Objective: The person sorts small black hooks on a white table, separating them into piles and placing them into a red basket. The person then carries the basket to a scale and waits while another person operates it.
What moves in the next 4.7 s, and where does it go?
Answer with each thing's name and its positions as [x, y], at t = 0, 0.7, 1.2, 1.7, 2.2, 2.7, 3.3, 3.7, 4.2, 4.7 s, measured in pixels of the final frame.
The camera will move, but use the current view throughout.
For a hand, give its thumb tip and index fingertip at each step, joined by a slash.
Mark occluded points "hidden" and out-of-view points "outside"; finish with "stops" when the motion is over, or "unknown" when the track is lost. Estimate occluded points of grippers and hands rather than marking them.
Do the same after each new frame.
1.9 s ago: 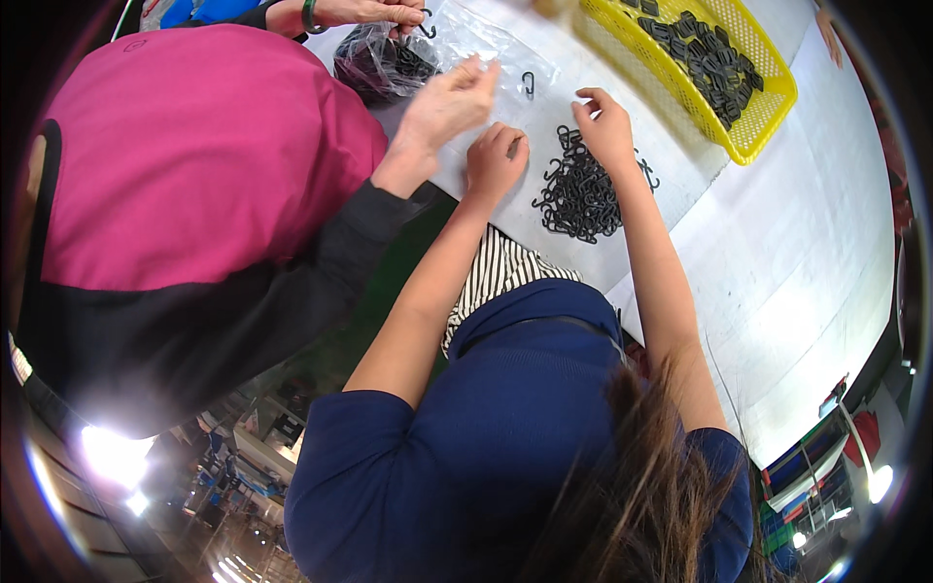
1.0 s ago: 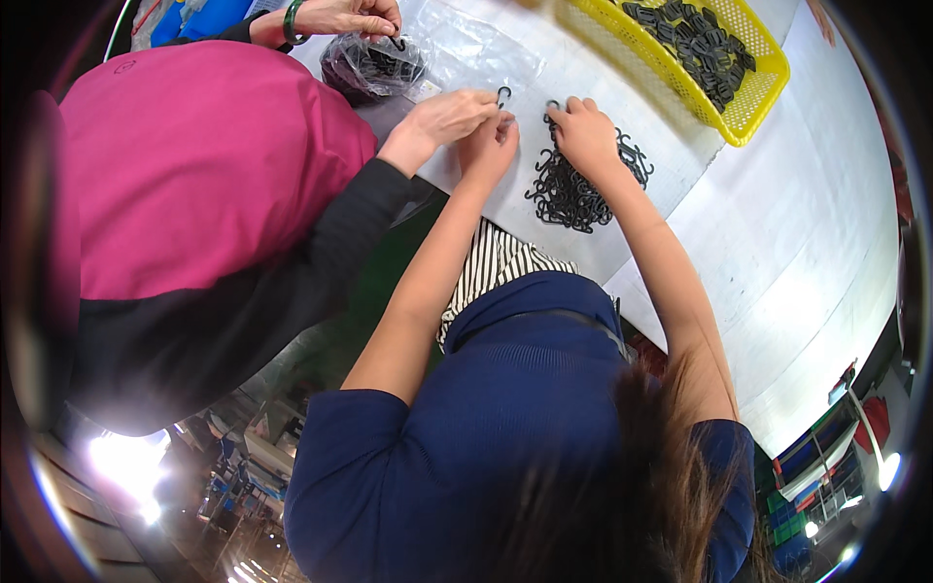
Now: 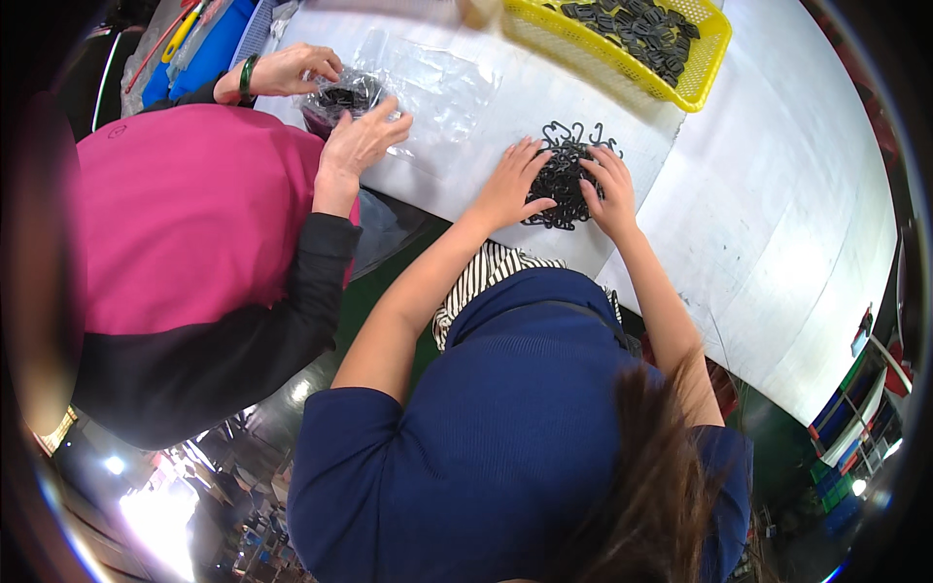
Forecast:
left hand: [555, 205]/[548, 153] [535, 259]/[504, 211] [496, 310]/[483, 293] [400, 348]/[392, 337] [450, 406]/[456, 402] [593, 473]/[592, 467] [619, 470]/[616, 464] [702, 522]/[706, 516] [720, 476]/[719, 472] [772, 497]/[773, 494]
right hand: [584, 181]/[584, 162] [594, 230]/[603, 195] [593, 220]/[605, 187] [427, 254]/[425, 239] [375, 316]/[373, 312] [524, 513]/[521, 511] [655, 535]/[655, 533] [682, 537]/[683, 537] [734, 523]/[735, 523] [749, 514]/[748, 513]

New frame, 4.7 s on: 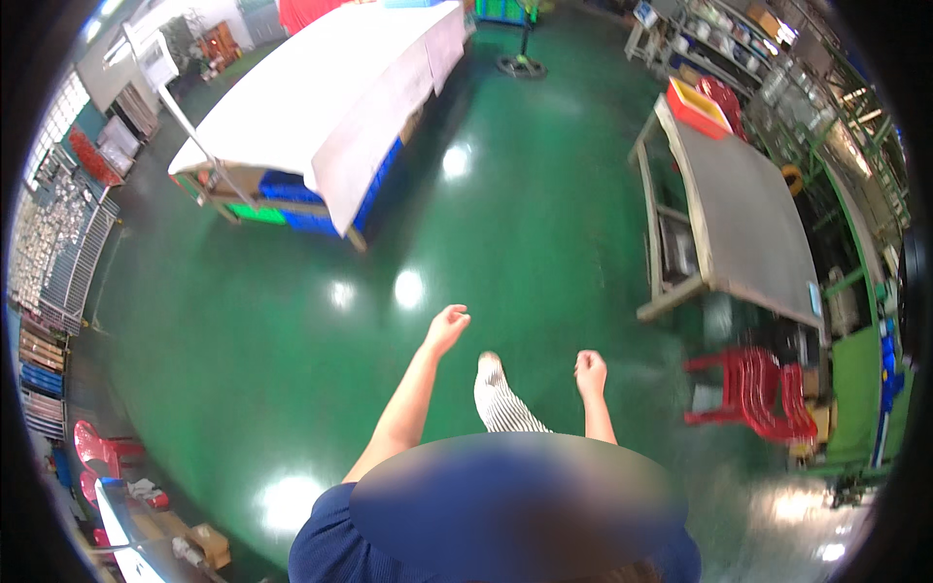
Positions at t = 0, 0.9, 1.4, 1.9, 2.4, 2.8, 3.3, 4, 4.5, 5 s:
red plastic basket: hidden outside outside outside outside outside [409, 1] [413, 50] [303, 225] [248, 553]
left hand: [463, 321]/[459, 311] [473, 74]/[477, 70] [437, 42]/[436, 41] outside outside outside [452, 15]/[450, 27] [463, 69]/[454, 75] [372, 272]/[361, 276] outside/[319, 578]
right hand: [578, 356]/[576, 357] [527, 86]/[527, 87] [479, 45]/[478, 46] outside outside outside outside [348, 60]/[358, 60] [249, 194]/[254, 226] [190, 558]/[207, 570]

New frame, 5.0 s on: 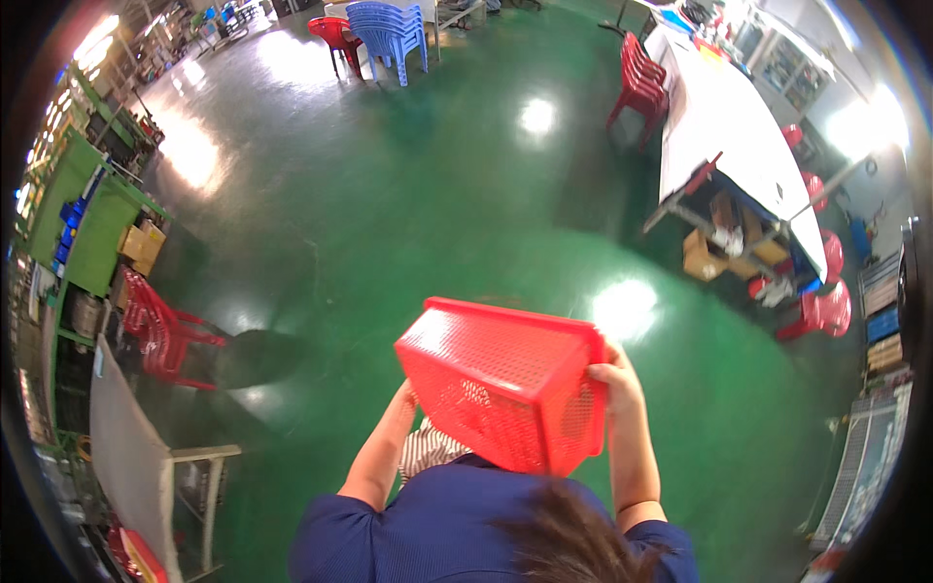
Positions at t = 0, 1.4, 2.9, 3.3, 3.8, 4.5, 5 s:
red plastic basket: [503, 385] [572, 33] [639, 30] [652, 40] stops
pile of small black hooks: hidden hidden [685, 40] [685, 44] [682, 38] [680, 37] [660, 38]
left hand: [444, 322]/[460, 325] [529, 48]/[531, 49] [627, 24]/[628, 25] [641, 34]/[641, 36] [645, 31]/[646, 34] [647, 32]/[648, 34] [642, 28]/[643, 29]
right hand: [596, 367]/[585, 341] [595, 15]/[591, 13] [667, 40]/[675, 40] [687, 52]/[697, 55] [677, 42]/[683, 45] [660, 29]/[662, 31] [684, 49]/[695, 54]

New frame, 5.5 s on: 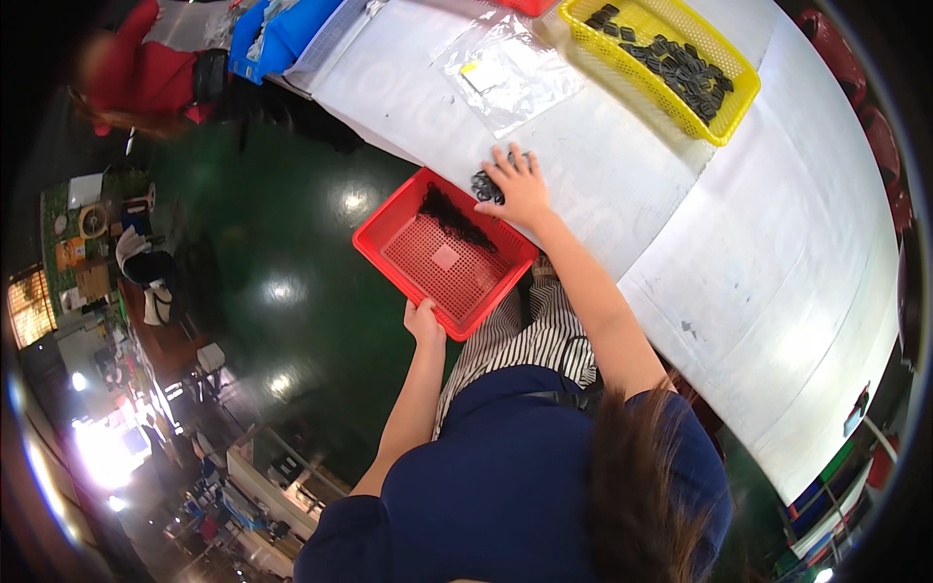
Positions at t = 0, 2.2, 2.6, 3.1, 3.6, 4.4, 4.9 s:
red plastic basket: [445, 254] [301, 273] [243, 315] [207, 381] [198, 414] [194, 466] [212, 492]
pile of small black hooks: [456, 219] [275, 260] [224, 310] [194, 380] [187, 410] [188, 465] [204, 490]
left hand: [433, 301]/[423, 284] [324, 312]/[317, 310] [262, 334]/[261, 336] [220, 396]/[221, 400] [207, 425]/[208, 428] [200, 480]/[201, 478] [217, 498]/[219, 499]
right hand: [481, 207]/[489, 161] [318, 208]/[328, 205] [243, 272]/[253, 266] [198, 346]/[205, 344] [189, 390]/[191, 390] [190, 449]/[191, 448] [204, 478]/[205, 477]

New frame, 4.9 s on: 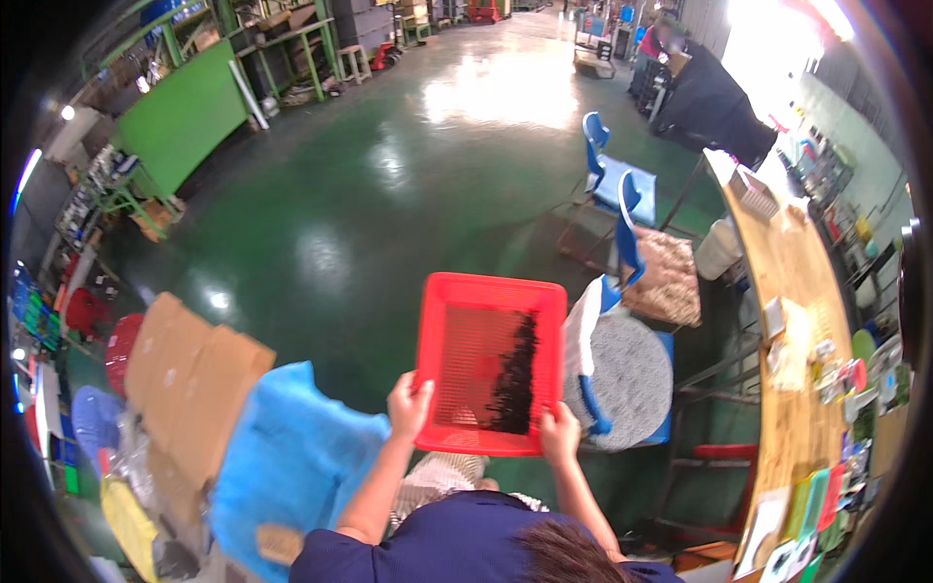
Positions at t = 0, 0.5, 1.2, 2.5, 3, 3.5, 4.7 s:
red plastic basket: [490, 364] [525, 218] [509, 127] [581, 75] [580, 60] [595, 56] [628, 58]
pile of small black hooks: [515, 376] [532, 219] [521, 110] [582, 58] [586, 48] [595, 45] [627, 48]
left hand: [432, 384]/[428, 374] [489, 193]/[485, 186] [490, 102]/[490, 103] [566, 46]/[568, 46] [571, 40]/[571, 40] [583, 36]/[585, 36] [620, 40]/[623, 41]
right hand: [546, 410]/[547, 409] [554, 227]/[555, 231] [537, 103]/[540, 104] [589, 56]/[591, 57] [593, 45]/[594, 46] [600, 43]/[601, 44] [628, 44]/[631, 46]

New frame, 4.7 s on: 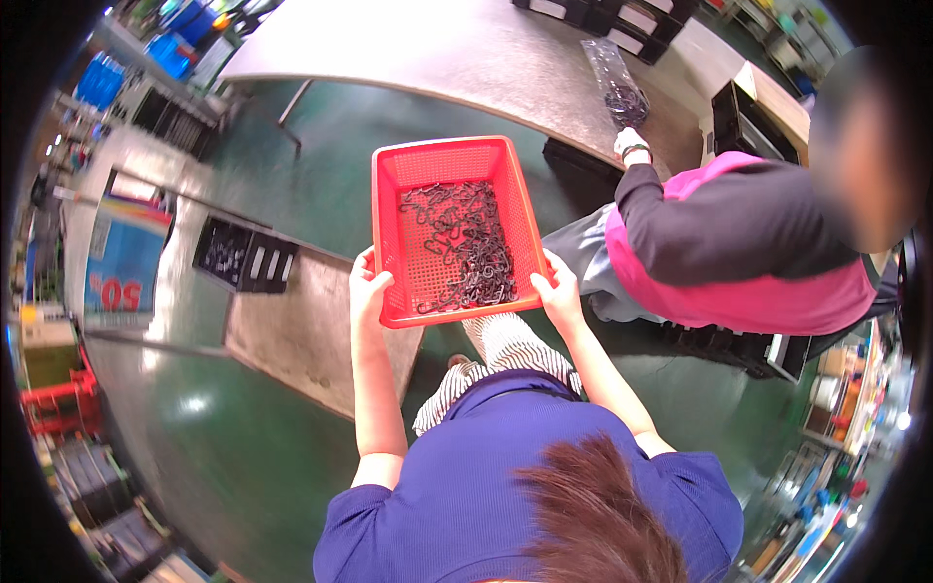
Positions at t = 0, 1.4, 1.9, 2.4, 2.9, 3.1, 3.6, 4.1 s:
red plastic basket: [456, 230] [730, 130] [730, 130] [730, 130] [730, 130] [730, 130] hidden hidden
pile of small black hooks: [469, 248] [521, 101] [521, 101] hidden hidden hidden hidden hidden
left hand: [386, 272]/[380, 242] [432, 94]/[436, 95] [442, 200]/[454, 200] [459, 326]/[485, 333] [524, 341]/[534, 339] [546, 368]/[551, 360] [587, 444]/[590, 438] [613, 450]/[617, 446]
right hand: [531, 273]/[534, 248] [456, 254]/[452, 258] [389, 308]/[391, 308] [384, 348]/[390, 346] [488, 415]/[494, 412] [533, 427]/[540, 417] [611, 513]/[615, 506] [622, 450]/[625, 443]

